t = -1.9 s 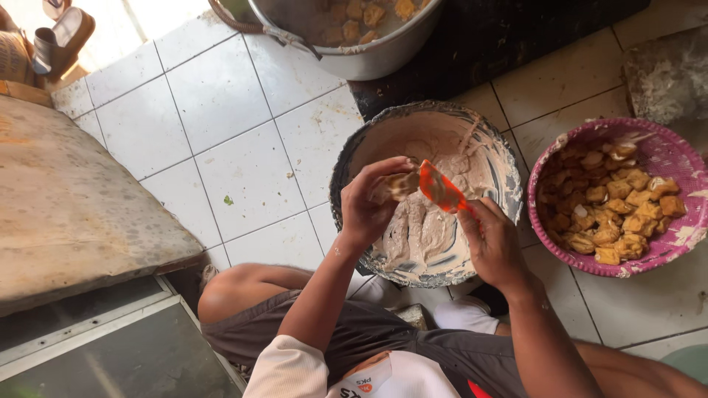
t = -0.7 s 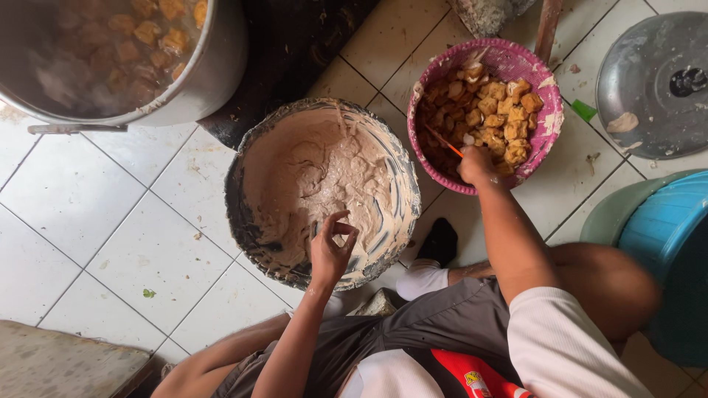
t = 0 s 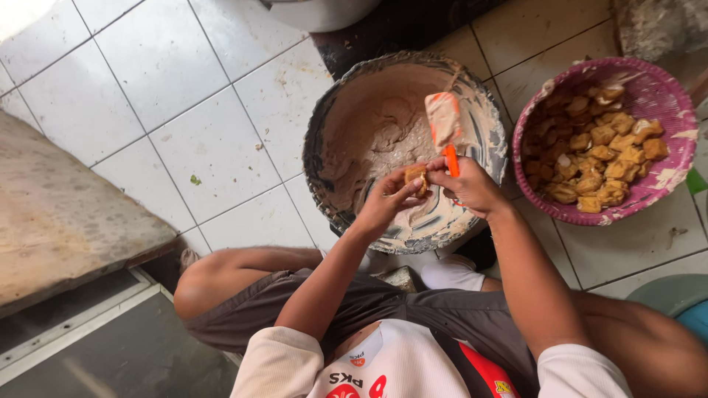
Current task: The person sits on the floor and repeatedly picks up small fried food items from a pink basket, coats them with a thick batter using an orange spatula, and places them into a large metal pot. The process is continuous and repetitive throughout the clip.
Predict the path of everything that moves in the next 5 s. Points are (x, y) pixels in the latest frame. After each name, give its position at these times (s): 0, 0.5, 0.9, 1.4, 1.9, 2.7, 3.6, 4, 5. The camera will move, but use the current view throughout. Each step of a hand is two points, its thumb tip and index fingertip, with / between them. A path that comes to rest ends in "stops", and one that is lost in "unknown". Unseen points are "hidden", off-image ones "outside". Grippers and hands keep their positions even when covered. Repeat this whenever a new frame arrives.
orange spatula: (446, 133) (408, 220) (385, 208) (428, 141) (405, 161) (427, 166) (475, 143) (601, 122) (464, 126)
fried tofu piece: (416, 179) (360, 170) (338, 163) (403, 183) (370, 160) (377, 161) outside hidden hidden
left hand: (418, 182)/(425, 169) (359, 168)/(354, 168) (337, 159)/(337, 157) (405, 183)/(409, 183) (378, 157)/(374, 148) (385, 169)/(379, 149) outside (414, 181)/(407, 154) (425, 152)/(436, 140)
right hand: (432, 174)/(428, 173) (424, 218)/(423, 216) (402, 217)/(401, 225) (415, 174)/(412, 174) (428, 181)/(411, 183) (449, 183)/(454, 175) (487, 168)/(461, 170) (559, 139)/(561, 142) (437, 165)/(433, 160)

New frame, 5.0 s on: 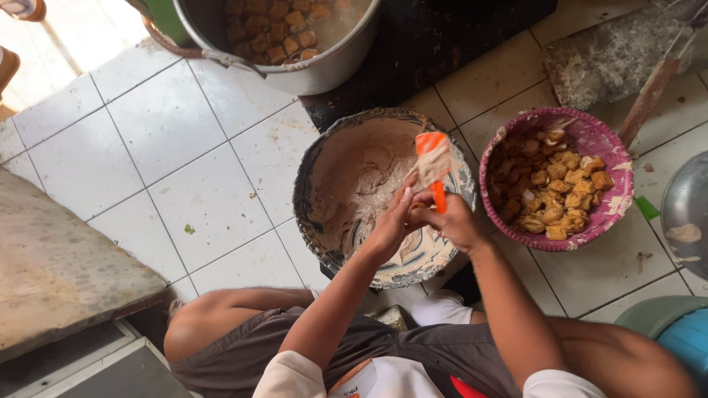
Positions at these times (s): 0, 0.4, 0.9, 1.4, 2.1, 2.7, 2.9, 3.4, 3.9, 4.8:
orange spatula: (436, 171) (417, 173) (382, 178) (407, 169) (397, 183) (408, 183) (383, 199) (431, 172) (593, 156) (474, 154)
fried tofu piece: (414, 199) (350, 207) (354, 199) (389, 205) (371, 176) (346, 176) (348, 182) (331, 142) hidden hidden
left hand: (404, 196)/(414, 184) (344, 207)/(352, 196) (352, 203)/(349, 195) (380, 205)/(383, 213) (373, 206)/(366, 165) (356, 183)/(346, 170) (353, 191)/(348, 172) (335, 142)/(333, 138) (375, 179)/(365, 159) (431, 193)/(440, 193)
right hand: (416, 207)/(412, 202) (424, 190)/(425, 176) (387, 195)/(384, 197) (399, 200)/(401, 199) (411, 198)/(409, 191) (421, 205)/(426, 193) (407, 217)/(408, 205) (447, 189)/(423, 198) (556, 162)/(562, 173) (444, 202)/(462, 198)

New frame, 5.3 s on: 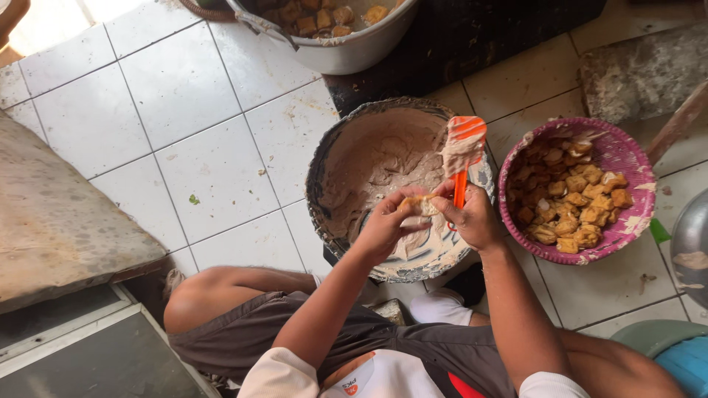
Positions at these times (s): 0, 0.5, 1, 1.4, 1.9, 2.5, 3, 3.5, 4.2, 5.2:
orange spatula: (462, 161) (431, 176) (440, 183) (453, 169) (644, 171) (573, 179) (446, 159) (395, 193) (445, 157) (438, 166)
fried tofu piece: (421, 203) (409, 174) (408, 173) (366, 146) hidden hidden hidden hidden hidden hidden
fried tofu piece: hidden hidden hidden hidden hidden hidden (410, 198) (359, 186) (424, 185) (415, 146)
left hand: (415, 208)/(422, 196) (415, 181)/(410, 170) (415, 186)/(412, 165) (371, 136)/(371, 137) (425, 160)/(419, 144) (434, 204)/(438, 196) (412, 198)/(418, 187) (356, 182)/(358, 176) (419, 177)/(411, 175) (413, 163)/(419, 152)
right hand: (435, 200)/(437, 198) (444, 196)/(421, 201) (443, 202)/(448, 189) (461, 193)/(452, 187) (594, 185)/(593, 185) (556, 208)/(561, 206) (444, 190)/(446, 184) (400, 201)/(392, 200) (430, 195)/(435, 174) (458, 188)/(442, 188)

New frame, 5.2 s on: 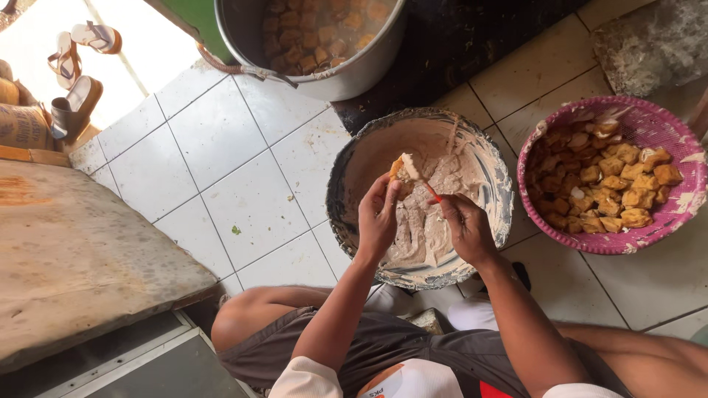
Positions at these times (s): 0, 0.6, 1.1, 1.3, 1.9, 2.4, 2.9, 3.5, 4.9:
orange spatula: (424, 184) (435, 194) (431, 213) (433, 212) (516, 167) (616, 168) (586, 144) (438, 190) (415, 182)
fried tofu piece: (398, 168) (390, 183) (386, 196) (388, 201) (336, 55) hidden hidden hidden hidden
fried tofu piece: hidden hidden hidden hidden hidden hidden (549, 177) (359, 207) (380, 170)
left hand: (397, 184)/(404, 172) (401, 193)/(396, 180) (388, 197)/(392, 182) (393, 205)/(389, 191) (327, 89)/(340, 77) (399, 195)/(404, 188) (437, 203)/(447, 196) (356, 204)/(360, 191) (381, 174)/(378, 166)
right hand: (445, 203)/(433, 204) (448, 209)/(456, 200) (456, 234)/(456, 222) (454, 224)/(440, 230) (524, 187)/(496, 191) (600, 195)/(611, 194) (545, 184)/(561, 179) (441, 202)/(437, 201) (435, 192)/(434, 209)

